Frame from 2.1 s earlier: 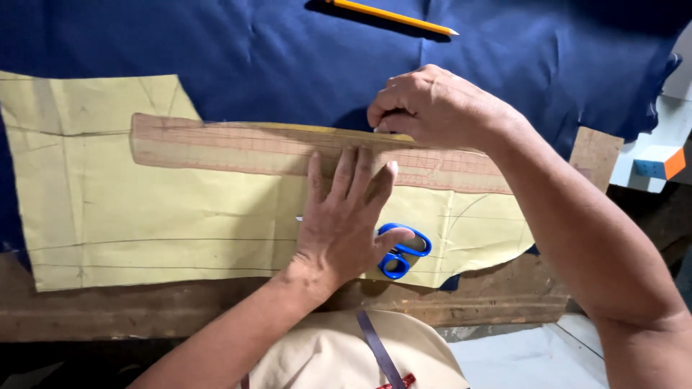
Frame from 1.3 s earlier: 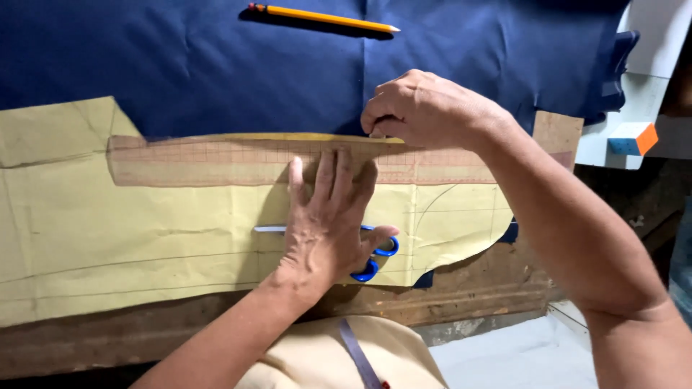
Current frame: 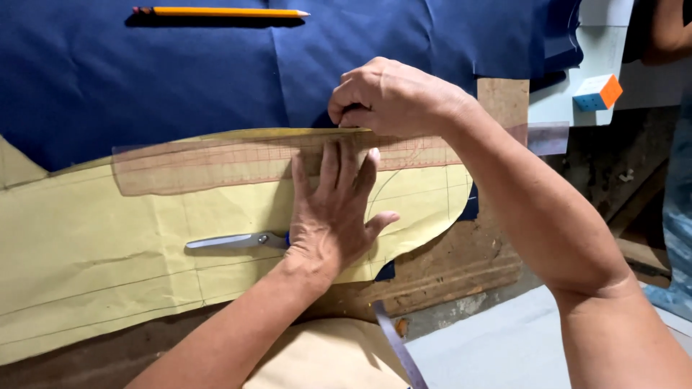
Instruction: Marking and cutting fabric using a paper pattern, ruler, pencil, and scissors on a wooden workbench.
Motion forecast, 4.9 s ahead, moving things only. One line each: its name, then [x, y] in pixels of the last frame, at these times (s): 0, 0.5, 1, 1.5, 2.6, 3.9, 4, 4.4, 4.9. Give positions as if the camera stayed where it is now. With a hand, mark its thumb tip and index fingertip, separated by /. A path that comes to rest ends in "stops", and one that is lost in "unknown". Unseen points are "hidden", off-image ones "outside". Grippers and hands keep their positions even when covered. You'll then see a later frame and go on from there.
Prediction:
long transparent ruler: [341, 156] [336, 154] [345, 155] [348, 158] [368, 155] [358, 147] [416, 183] [425, 185] [430, 188]
small white tailor's chalk: hidden hidden hidden hidden hidden [612, 364] [578, 341] [464, 286] [486, 179]
left hand: [395, 218]/[368, 155] [418, 222]/[399, 150] [433, 226]/[416, 161] [442, 224]/[421, 157] [445, 223]/[439, 156] [457, 193]/[452, 211] [451, 213]/[454, 230] [444, 201]/[461, 162] [423, 198]/[435, 128]
right hand: [344, 121]/[341, 124] [389, 115]/[387, 116] [382, 121]/[380, 121] [413, 122]/[413, 122] [461, 118]/[449, 123] [622, 370]/[618, 360] [593, 348]/[586, 334] [467, 288]/[460, 281] [490, 181]/[483, 173]

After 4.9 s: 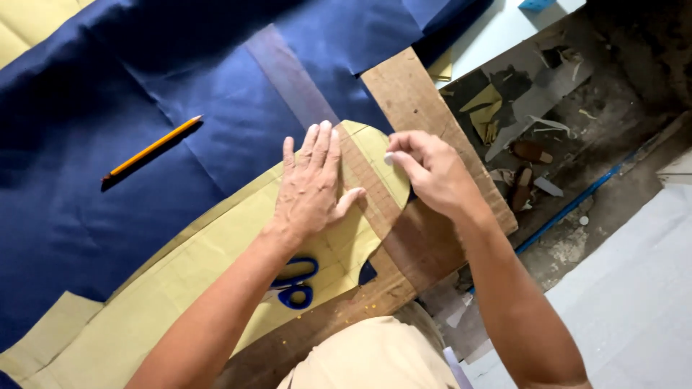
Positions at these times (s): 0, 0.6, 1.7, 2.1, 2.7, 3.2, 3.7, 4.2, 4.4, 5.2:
long transparent ruler: [362, 184] [346, 179] [338, 175] [333, 183] [329, 218] [347, 237] [340, 249] [308, 276] [308, 276] [267, 259]
blue-handled scissors: [277, 287] [277, 287] [277, 287] [277, 287] [270, 284] [240, 289] [196, 297] [142, 319] stops
small white tailor's chalk: [389, 158] [371, 135] [357, 133] [366, 92] [353, 179] [352, 179] [354, 178] [450, 313] [422, 337] [310, 343]
left hand: [363, 194]/[337, 135] [363, 195]/[337, 134] [364, 194]/[340, 132] [363, 195]/[336, 134] [302, 317]/[287, 268] [225, 309]/[230, 286] [185, 319]/[177, 311] [249, 315]/[244, 276] [297, 288]/[292, 245] [282, 231]/[279, 174]
right hand: [392, 158]/[385, 154] [372, 137]/[371, 132] [358, 133]/[359, 129] [365, 93]/[363, 97] [355, 176]/[357, 174] [353, 178]/[355, 174] [355, 174]/[355, 174] [446, 306]/[445, 314] [425, 335]/[425, 338] [313, 347]/[312, 341]

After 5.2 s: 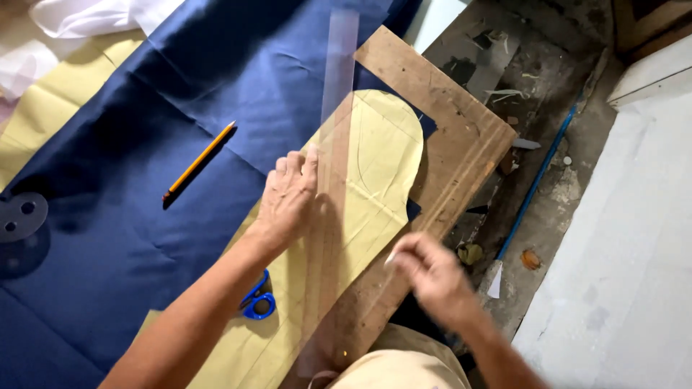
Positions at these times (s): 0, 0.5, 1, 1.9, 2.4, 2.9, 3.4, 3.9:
long transparent ruler: [330, 200] [336, 184] [333, 164] [330, 165] [329, 162] [326, 162] [325, 167] [326, 176]
small white tailor's chalk: [390, 260] [421, 139] [415, 133] hidden hidden hidden hidden hidden
yellow paper pattern: [281, 281] [289, 256] [288, 259] [288, 257] [290, 259] [291, 263] [290, 260] [286, 258]
left hand: [326, 198]/[312, 143] [344, 180]/[352, 123] [346, 180]/[351, 115] stops
right hand: [394, 261]/[391, 258] [421, 138]/[421, 136] [417, 130]/[416, 131] [371, 115]/[364, 121] [361, 115]/[359, 123] [365, 89]/[367, 100] [361, 116]/[358, 125] [356, 132]/[354, 136]

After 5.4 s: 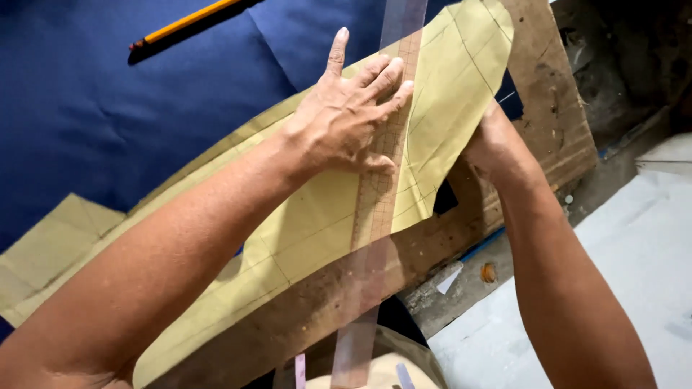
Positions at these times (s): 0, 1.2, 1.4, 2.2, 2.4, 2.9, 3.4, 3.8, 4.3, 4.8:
long transparent ruler: [384, 160] [391, 185] [391, 184] [396, 184] [397, 183] [403, 199] [416, 226] [443, 228] [467, 263] [338, 227]
blue-handled scissors: [173, 239] [173, 239] [173, 239] [173, 239] [173, 239] [173, 239] [173, 239] [173, 239] [178, 239] [186, 213]
small white tailor's chalk: hidden hidden hidden hidden hidden hidden [492, 303] [479, 304] [422, 318] [309, 279]
yellow paper pattern: [259, 205] [260, 223] [261, 224] [265, 226] [263, 222] [266, 236] [262, 227] stops
left hand: [396, 173]/[412, 83] [408, 190]/[397, 102] [404, 186]/[395, 102] [415, 193]/[386, 115] [385, 182]/[378, 122] [433, 200]/[377, 127] [339, 194]/[410, 150] [313, 265]/[291, 240] [219, 257]/[216, 234] [195, 242]/[210, 213]
right hand: [422, 115]/[423, 128] [422, 155]/[414, 160] [429, 157]/[422, 164] [432, 176]/[447, 186] [432, 175]/[450, 181] [436, 178]/[444, 192] [493, 295]/[495, 295] [484, 302]/[485, 313] [425, 319]/[424, 321] [308, 288]/[312, 280]

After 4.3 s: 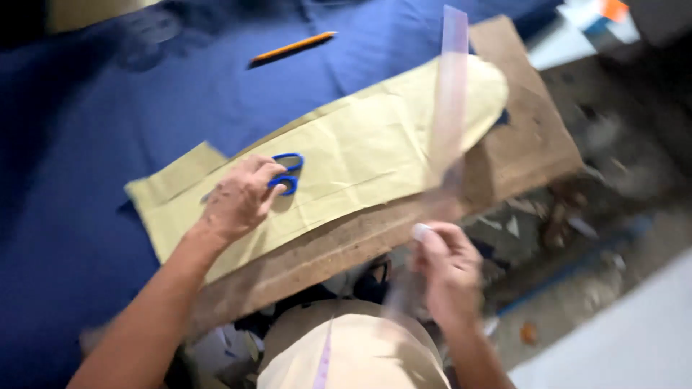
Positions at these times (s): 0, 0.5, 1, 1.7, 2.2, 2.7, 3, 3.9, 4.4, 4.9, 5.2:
long transparent ruler: [444, 168] [363, 146] [363, 146] [392, 128] [390, 129] [388, 133] [389, 139] [383, 138] [360, 144] [355, 146] [333, 151]
blue-handled scissors: [257, 182] [261, 172] [259, 158] [243, 162] stops
small white tailor's chalk: [419, 231] [341, 203] [361, 197] [423, 187] hidden hidden hidden hidden hidden hidden hidden
yellow paper pattern: [319, 162] [319, 162] [319, 162] [334, 154] [328, 152] [326, 158] [326, 159] [322, 157] [309, 157] stops
left hand: [283, 189]/[284, 172] [267, 186]/[281, 164] [289, 172]/[302, 142] [347, 177]/[404, 147] [354, 175]/[418, 150] [354, 177]/[417, 155] [352, 182]/[410, 160] [348, 182]/[408, 159] [325, 188]/[385, 165] [320, 190]/[384, 170] [299, 202]/[361, 177]
right hand: [422, 232]/[421, 233] [340, 207]/[343, 207] [359, 199]/[360, 201] [423, 185]/[419, 192] [414, 176]/[414, 180] [415, 183]/[408, 182] [425, 182]/[419, 177] [396, 190]/[393, 184] [360, 204]/[350, 199] [339, 204]/[329, 202] [329, 216]/[318, 215]

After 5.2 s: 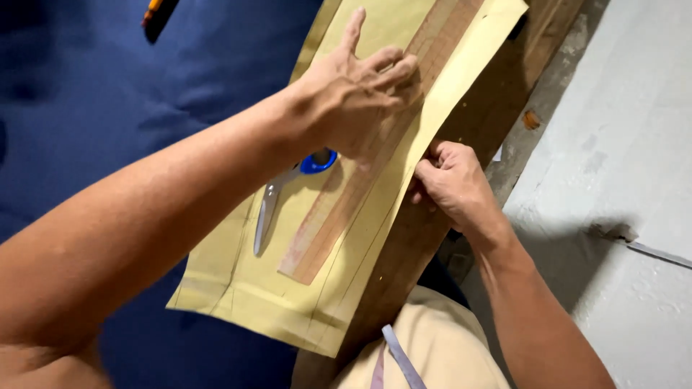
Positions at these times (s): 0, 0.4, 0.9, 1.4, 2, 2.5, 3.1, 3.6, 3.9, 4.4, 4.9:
long transparent ruler: [409, 89] [402, 106] [370, 168] [353, 178] [339, 213] [339, 220] [329, 238] [331, 240] [327, 242] [322, 253] [323, 249]
small white tailor's chalk: hidden hidden hidden hidden hidden hidden hidden hidden [316, 337] [493, 276] [556, 187]
yellow paper pattern: [351, 113] [349, 107] [368, 86] [354, 98] [361, 112] [363, 118] [358, 129] [357, 142] [356, 136] [361, 116] [361, 116]
left hand: [370, 174]/[418, 92] [363, 199]/[407, 122] [343, 225]/[397, 143] [336, 248]/[373, 166] [325, 269]/[368, 188] [324, 286]/[365, 206] [313, 308]/[339, 237] [312, 301]/[348, 234] [313, 312]/[349, 237] [300, 306]/[309, 264] [332, 279]/[302, 272]
right hand: [423, 167]/[411, 175] [412, 174]/[401, 184] [401, 202]/[397, 217] [387, 207]/[380, 222] [371, 262]/[363, 277] [364, 262]/[353, 273] [359, 298]/[348, 311] [336, 322]/[333, 339] [317, 338]/[321, 352] [495, 276]/[499, 290] [550, 189]/[559, 193]

